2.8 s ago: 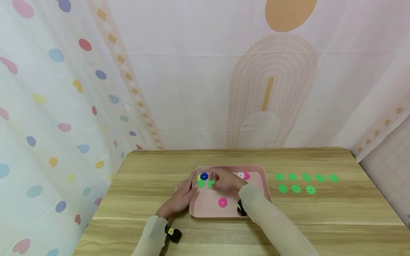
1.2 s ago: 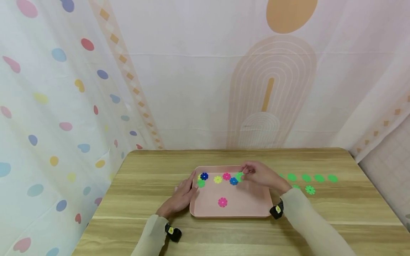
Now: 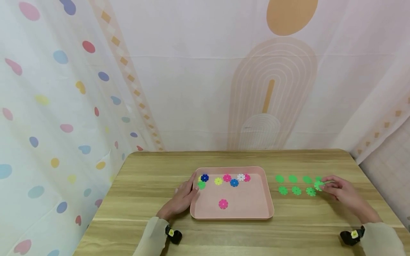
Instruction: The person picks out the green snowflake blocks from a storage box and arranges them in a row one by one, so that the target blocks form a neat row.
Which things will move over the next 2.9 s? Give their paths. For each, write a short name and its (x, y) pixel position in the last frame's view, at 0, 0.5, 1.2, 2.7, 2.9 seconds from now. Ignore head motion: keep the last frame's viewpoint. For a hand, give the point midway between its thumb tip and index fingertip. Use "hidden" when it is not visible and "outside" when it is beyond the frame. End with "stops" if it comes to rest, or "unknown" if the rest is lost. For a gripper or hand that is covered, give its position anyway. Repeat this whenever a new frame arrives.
green snowflake block: (319, 186) (325, 190) (324, 191) hidden (325, 192)
right hand: (308, 183) (315, 188) (315, 189) (265, 171) unknown

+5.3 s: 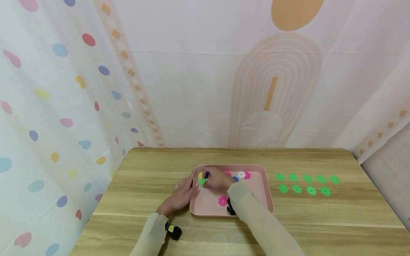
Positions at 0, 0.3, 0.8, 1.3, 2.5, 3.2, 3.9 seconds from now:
green snowflake block: (202, 182) (203, 183) (203, 183) (207, 184) (250, 174) (307, 176) hidden
right hand: (194, 182) (194, 183) (195, 183) (200, 180) (242, 170) (298, 173) unknown

